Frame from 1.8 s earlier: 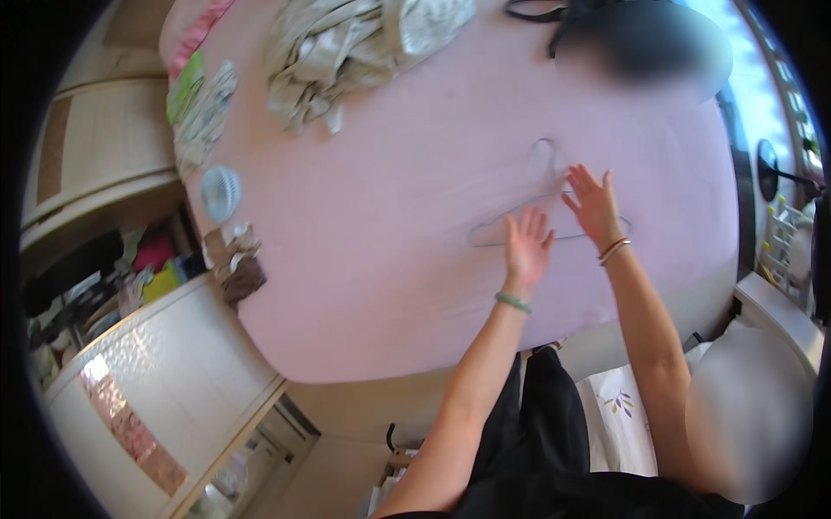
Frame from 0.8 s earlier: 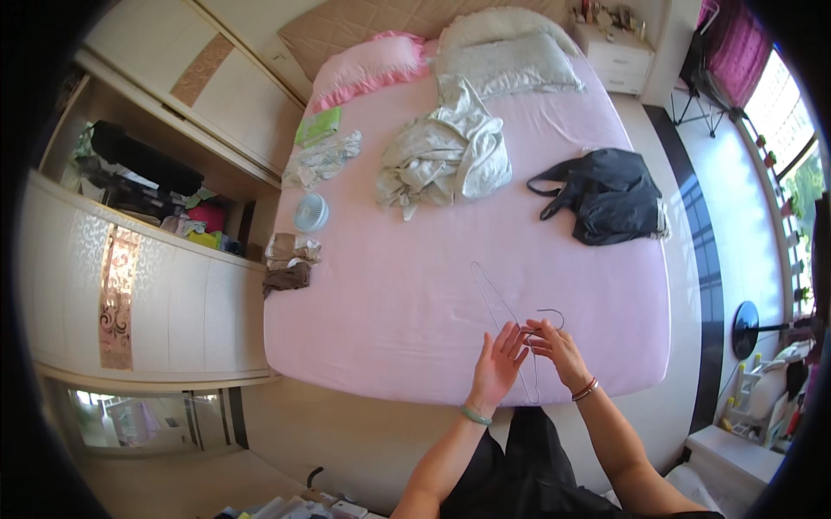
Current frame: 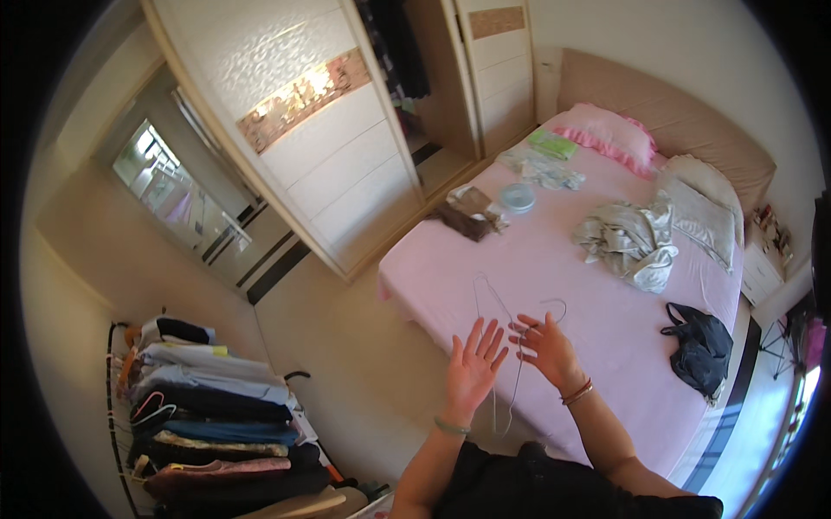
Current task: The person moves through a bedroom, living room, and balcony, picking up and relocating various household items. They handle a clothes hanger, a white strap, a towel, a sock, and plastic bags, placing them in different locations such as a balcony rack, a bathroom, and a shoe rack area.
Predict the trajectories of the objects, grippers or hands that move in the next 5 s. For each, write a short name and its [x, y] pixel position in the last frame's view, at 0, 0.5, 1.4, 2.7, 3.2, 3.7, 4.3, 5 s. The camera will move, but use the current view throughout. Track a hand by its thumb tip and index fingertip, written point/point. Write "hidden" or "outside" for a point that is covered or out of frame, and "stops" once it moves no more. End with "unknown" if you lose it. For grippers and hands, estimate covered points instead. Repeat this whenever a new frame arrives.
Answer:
thin wire clothes hanger: [512, 343] [359, 309] [244, 254] [209, 214] [206, 214] [192, 217] [168, 246] [145, 271]
left hand: [455, 336]/[483, 318] [300, 327]/[319, 305] [212, 287]/[218, 273] [191, 231]/[195, 223] [190, 226]/[194, 220] unknown
right hand: [550, 313]/[519, 318] [388, 269]/[368, 282] [241, 225]/[237, 242] [212, 199]/[209, 208] [210, 199]/[207, 207] [193, 204]/[191, 212] [165, 237]/[165, 245] [142, 263]/[142, 269]

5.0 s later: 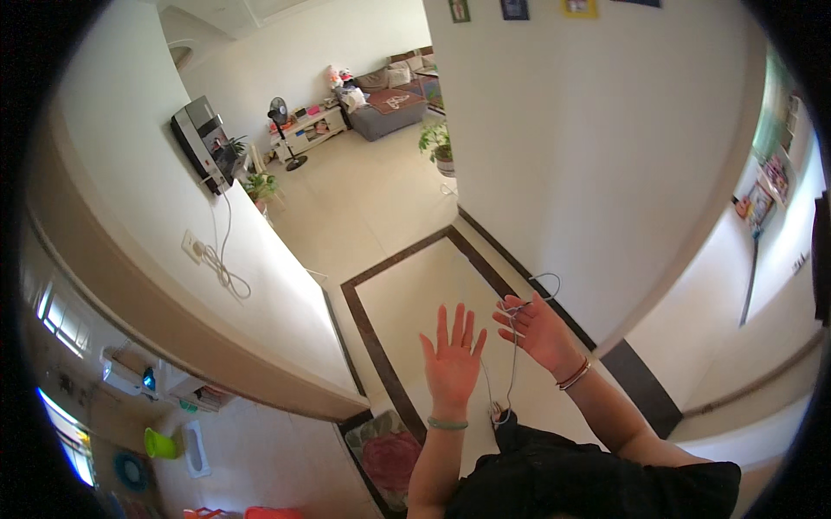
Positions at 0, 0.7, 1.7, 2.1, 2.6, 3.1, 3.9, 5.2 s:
thin wire clothes hanger: [500, 331] [389, 184] [366, 120] [382, 100] [397, 88] [413, 77] [458, 63] [513, 50]
left hand: [421, 334]/[444, 305] [348, 190]/[361, 178] [346, 125]/[354, 120] [361, 100]/[369, 96] [381, 85]/[390, 82] [400, 74]/[407, 72] [453, 63]/[460, 63] [511, 49]/[516, 50]
right hand: [539, 290]/[510, 299] [406, 162]/[394, 170] [375, 110]/[368, 117] [392, 91]/[388, 97] [401, 82]/[399, 85] [417, 72]/[417, 74] [460, 60]/[462, 62] [515, 49]/[515, 50]

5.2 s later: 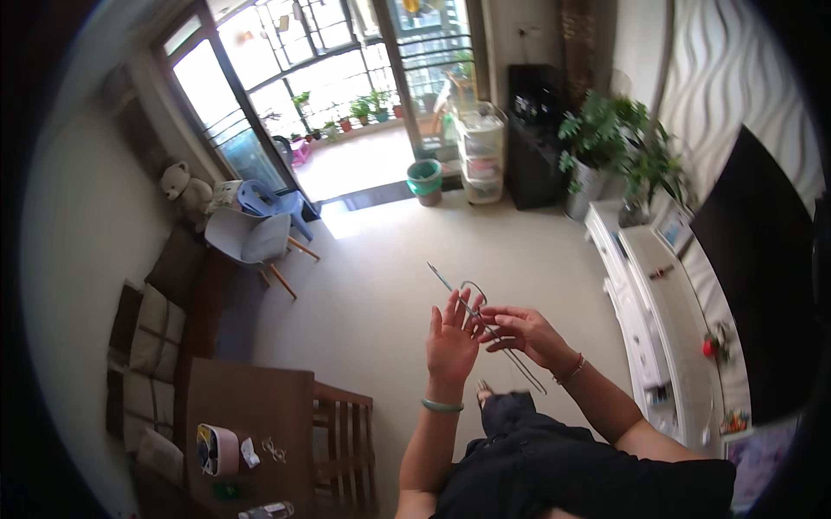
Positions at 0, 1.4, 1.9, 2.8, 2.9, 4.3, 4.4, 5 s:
thin wire clothes hanger: [486, 323] [333, 126] [314, 115] [312, 95] [310, 93] [283, 102] [282, 103] [274, 109]
left hand: [433, 309]/[458, 290] [316, 120]/[325, 116] [300, 113]/[306, 112] [297, 104]/[304, 103] [295, 103]/[301, 102] [277, 105]/[280, 105] [277, 107]/[279, 106] [270, 110]/[273, 111]
right hand: [502, 317]/[484, 312] [346, 137]/[350, 135] [333, 124]/[332, 126] [320, 97]/[321, 103] [318, 95]/[317, 100] [292, 99]/[291, 103] [291, 100]/[290, 103] [281, 105]/[280, 109]

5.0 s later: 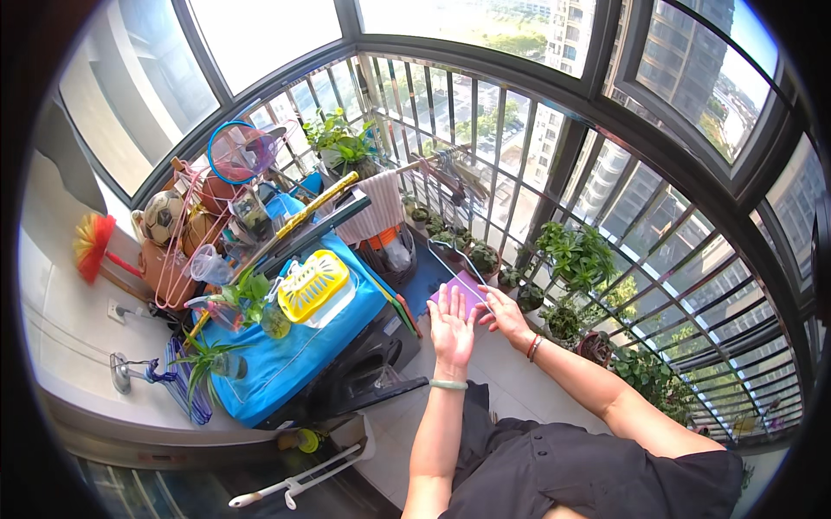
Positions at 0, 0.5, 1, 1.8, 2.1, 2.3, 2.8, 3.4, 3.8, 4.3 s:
thin wire clothes hanger: [457, 269] [425, 202] [430, 204] hidden hidden hidden hidden hidden hidden hidden
left hand: [428, 301]/[444, 284] [398, 229]/[418, 219] [400, 220]/[418, 217] [402, 231]/[421, 219] [399, 293]/[416, 273] [404, 368]/[416, 340] outside/[382, 518] unknown
right hand: [488, 294]/[479, 287] [447, 228]/[444, 222] [443, 225]/[442, 221] [475, 212]/[455, 215] [479, 255]/[450, 261] [486, 303]/[453, 312] [417, 462]/[395, 477] outside unknown

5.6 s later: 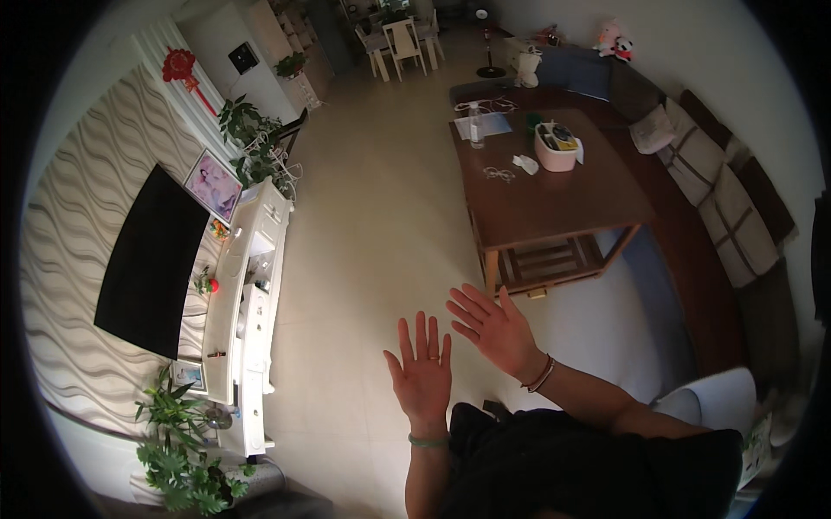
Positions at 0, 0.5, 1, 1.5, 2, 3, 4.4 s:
white printed ribbon strap: [487, 105] [487, 105] [487, 105] [487, 105] [487, 105] [490, 105] [479, 71]
left hand: [385, 351]/[403, 318] [360, 183]/[379, 170] [379, 115]/[396, 111] [376, 87]/[390, 85] [415, 72]/[426, 72] [474, 95]/[479, 100] [473, 71]/[476, 73]
right hand: [505, 287]/[463, 286] [439, 160]/[415, 164] [436, 107]/[420, 110] [418, 78]/[408, 82] [445, 71]/[441, 74] [489, 107]/[487, 110] [474, 70]/[475, 73]

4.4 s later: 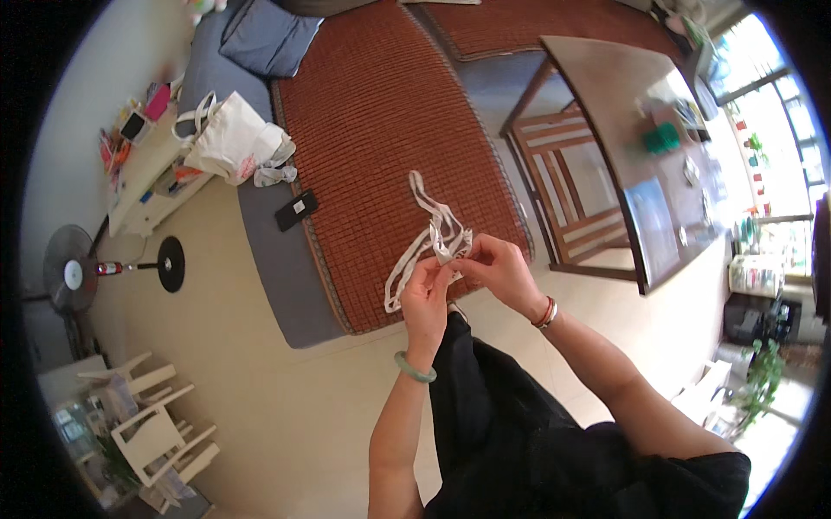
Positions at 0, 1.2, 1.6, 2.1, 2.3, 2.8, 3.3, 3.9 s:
white printed ribbon strap: [439, 244] [623, 432] [672, 382] [696, 437] [697, 413] [717, 393] [726, 386] [755, 339]
left hand: [449, 267]/[447, 258] [683, 412]/[664, 409] [697, 410]/[675, 413] [747, 413]/[731, 421] [763, 422]/[751, 428] [788, 382]/[785, 385] [780, 354]/[774, 356] [785, 281]/[781, 286]
right hand: [457, 263]/[466, 260] [671, 421]/[690, 391] [685, 387]/[677, 386] [677, 419]/[680, 410] [653, 406]/[671, 385] [657, 405]/[654, 400] [705, 409]/[702, 399] [742, 379]/[736, 377]

